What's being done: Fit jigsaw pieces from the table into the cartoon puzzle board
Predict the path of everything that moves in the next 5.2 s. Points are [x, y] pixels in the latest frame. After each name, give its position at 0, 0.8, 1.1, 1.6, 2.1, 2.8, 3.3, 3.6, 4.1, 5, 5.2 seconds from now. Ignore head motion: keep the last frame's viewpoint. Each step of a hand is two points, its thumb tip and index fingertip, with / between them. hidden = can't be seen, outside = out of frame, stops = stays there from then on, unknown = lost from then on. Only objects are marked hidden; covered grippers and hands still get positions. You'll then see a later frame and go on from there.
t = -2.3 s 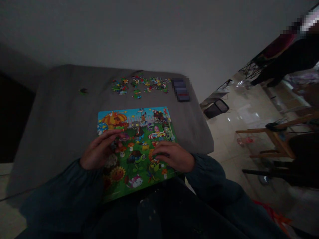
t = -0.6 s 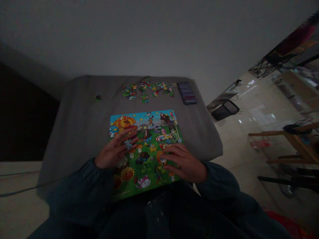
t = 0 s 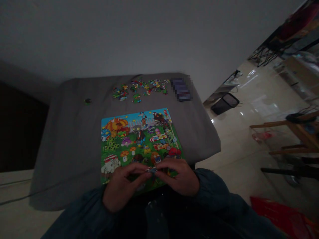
gray-blue jigsaw piece: [152, 171] [176, 95] [167, 105] [141, 125] [140, 137] [145, 113] [145, 116] [146, 118] [148, 120] hidden hidden
left hand: [152, 174]/[151, 173] [109, 156]/[113, 154] [110, 138]/[115, 135] [105, 117]/[108, 116] [109, 119]/[113, 121] [119, 119]/[122, 120] [115, 120]/[119, 117] [126, 129]/[131, 124] unknown
right hand: [156, 176]/[153, 174] [177, 95]/[176, 93] [169, 104]/[167, 105] [144, 127]/[139, 125] [142, 138]/[140, 137] [148, 111]/[143, 112] [149, 117]/[144, 116] [147, 120]/[144, 117] [148, 122]/[147, 119] [136, 98]/[135, 95] [134, 97]/[134, 93]

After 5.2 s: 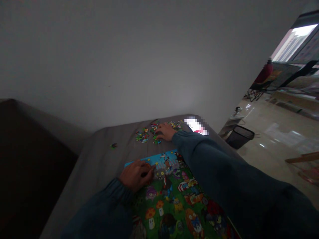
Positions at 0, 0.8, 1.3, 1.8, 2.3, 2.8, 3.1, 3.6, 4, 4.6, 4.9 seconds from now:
green jigsaw piece: hidden [143, 128] [167, 150] [190, 194] [188, 196] [187, 194] [186, 191] [188, 191] [188, 192] [190, 202] [195, 208]
right hand: [156, 137]/[155, 133] [140, 132]/[140, 127] [167, 156]/[161, 151] [196, 202]/[190, 197] [192, 205]/[187, 204] [188, 199]/[185, 198] [191, 195]/[184, 194] [193, 196]/[189, 197] [193, 195]/[189, 198] [197, 205]/[191, 205] [201, 211]/[195, 214]

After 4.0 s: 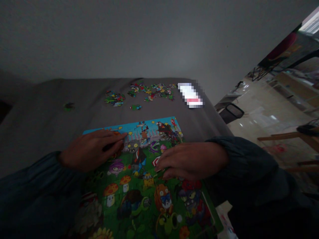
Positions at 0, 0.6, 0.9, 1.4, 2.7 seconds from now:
green jigsaw piece: [160, 173] [160, 183] [165, 192] hidden hidden
right hand: [165, 179]/[160, 179] [167, 190]/[161, 186] [171, 198]/[164, 197] [173, 209]/[167, 204] [152, 164]/[138, 159]

